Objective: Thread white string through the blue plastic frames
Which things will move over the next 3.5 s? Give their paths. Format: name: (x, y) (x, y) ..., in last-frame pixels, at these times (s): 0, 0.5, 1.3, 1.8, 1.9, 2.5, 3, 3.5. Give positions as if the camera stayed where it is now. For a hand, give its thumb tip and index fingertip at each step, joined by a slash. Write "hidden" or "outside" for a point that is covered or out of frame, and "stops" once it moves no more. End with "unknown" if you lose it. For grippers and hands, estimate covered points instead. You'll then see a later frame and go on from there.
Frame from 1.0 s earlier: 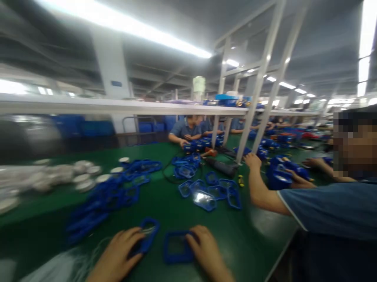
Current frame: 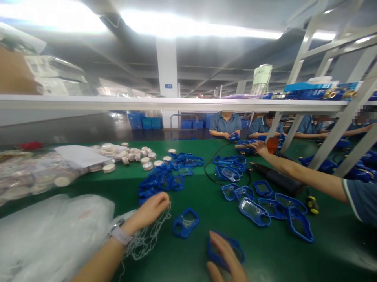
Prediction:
white string loop: (154, 229) (191, 256) outside outside outside outside outside (215, 278)
left hand: (170, 201)/(169, 207) (176, 241)/(181, 244) (171, 260)/(177, 257) (198, 268)/(196, 274) (196, 259)/(195, 266) outside (172, 271)/(170, 281) (202, 252)/(205, 258)

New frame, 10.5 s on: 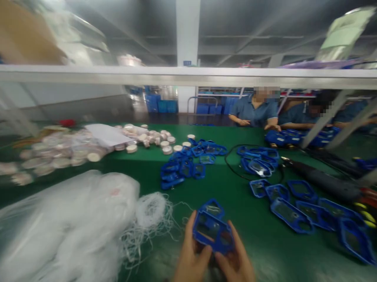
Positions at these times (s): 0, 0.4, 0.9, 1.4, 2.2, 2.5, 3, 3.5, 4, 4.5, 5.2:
blue plastic frame with clear window: (212, 233) (232, 248) (235, 254) (277, 246) (295, 225) stops
blue plastic frame with clear window: (212, 210) (212, 210) (212, 210) (212, 210) (254, 233) (279, 270) (274, 278) outside stops
blue plastic frame with clear window: (199, 171) (199, 171) (199, 171) (199, 171) (199, 171) (202, 171) (212, 180) stops
white string loop: hidden hidden hidden hidden hidden hidden (217, 214) (217, 214) (198, 218) outside outside
white string loop: (178, 227) (178, 227) (178, 227) (178, 227) (178, 227) (178, 227) (206, 236) (223, 260) (219, 252) (220, 243) (220, 243)
left hand: (209, 241)/(194, 212) (220, 249)/(211, 223) (218, 248)/(212, 225) (224, 255)/(224, 226) (245, 219)/(245, 209) (207, 181)/(207, 173) (212, 233)/(211, 236) (226, 260)/(226, 269) (194, 227)/(192, 227) outside outside
right hand: (225, 249)/(233, 225) (237, 265)/(249, 237) (261, 278)/(255, 246) (303, 261)/(298, 246) (270, 225)/(258, 217) (270, 248)/(259, 231) (267, 261)/(257, 238) (253, 279)/(243, 260) (230, 276)/(223, 256) (268, 281)/(251, 261) outside

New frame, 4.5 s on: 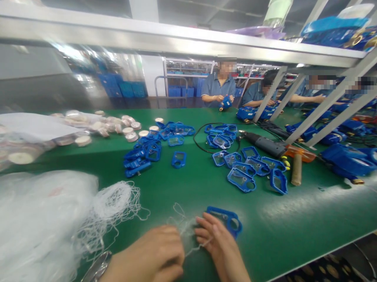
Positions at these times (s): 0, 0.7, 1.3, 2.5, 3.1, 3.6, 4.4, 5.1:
white string loop: (190, 241) (214, 263) (232, 244) (232, 218) (228, 216) (225, 217) stops
left hand: (180, 265)/(179, 270) (206, 246)/(205, 269) (207, 230)/(209, 234) (212, 216)/(206, 226) (214, 209)/(212, 211) (211, 205)/(210, 213) (207, 205)/(206, 207) (206, 204)/(202, 209)
right hand: (213, 224)/(205, 214) (204, 280)/(202, 253) (241, 244)/(234, 245) (238, 215)/(241, 219) (234, 214)/(226, 210) stops

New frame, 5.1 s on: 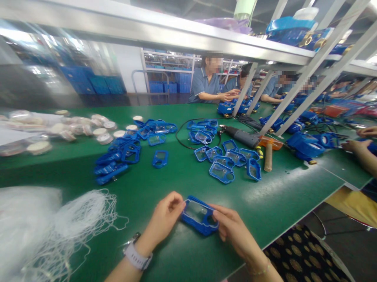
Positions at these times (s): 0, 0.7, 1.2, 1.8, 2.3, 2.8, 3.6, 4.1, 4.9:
blue plastic frame with clear window: (200, 215) (198, 219) (196, 222) (196, 218) (192, 219) (197, 219) (197, 215) (197, 217) (198, 213)
left hand: (186, 202)/(182, 208) (189, 203)/(191, 200) (189, 201)/(192, 201) (188, 200)/(191, 197) (186, 199)/(187, 194) (185, 206)/(189, 194) (181, 205)/(176, 210) (182, 210)/(177, 216) (183, 211)/(186, 199)
right hand: (212, 210)/(205, 206) (209, 213)/(202, 209) (208, 215)/(201, 212) (206, 215)/(202, 211) (209, 212)/(201, 209) (212, 210)/(204, 209) (211, 217)/(204, 208) (213, 219)/(206, 210) (216, 221)/(210, 207)

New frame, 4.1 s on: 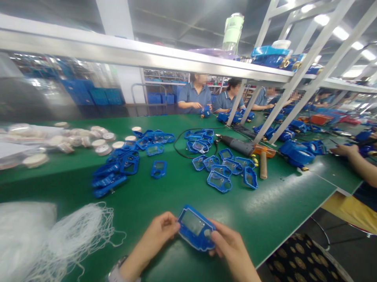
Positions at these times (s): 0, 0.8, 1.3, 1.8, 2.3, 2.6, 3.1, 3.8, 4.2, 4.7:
blue plastic frame with clear window: (196, 228) (196, 224) (193, 219) (191, 218) (191, 220) (193, 222) (195, 222) (200, 238) (199, 249) (222, 190)
white string loop: (196, 227) (196, 223) (193, 218) (192, 218) (192, 219) (194, 221) (196, 221) (200, 236) hidden hidden
left hand: (181, 222)/(175, 228) (182, 222)/(185, 209) (189, 228)/(181, 204) (190, 228)/(175, 203) (193, 234)/(172, 204) (188, 233)/(176, 208) (180, 225)/(179, 207) (181, 227)/(186, 215) (186, 232)/(186, 242) (155, 202)/(155, 189)
right hand: (211, 229)/(204, 221) (214, 231)/(208, 217) (211, 232)/(208, 212) (208, 232)/(207, 213) (200, 237)/(207, 213) (199, 237)/(207, 214) (213, 228)/(209, 215) (217, 228)/(213, 236) (212, 230)/(208, 238) (213, 204)/(210, 190)

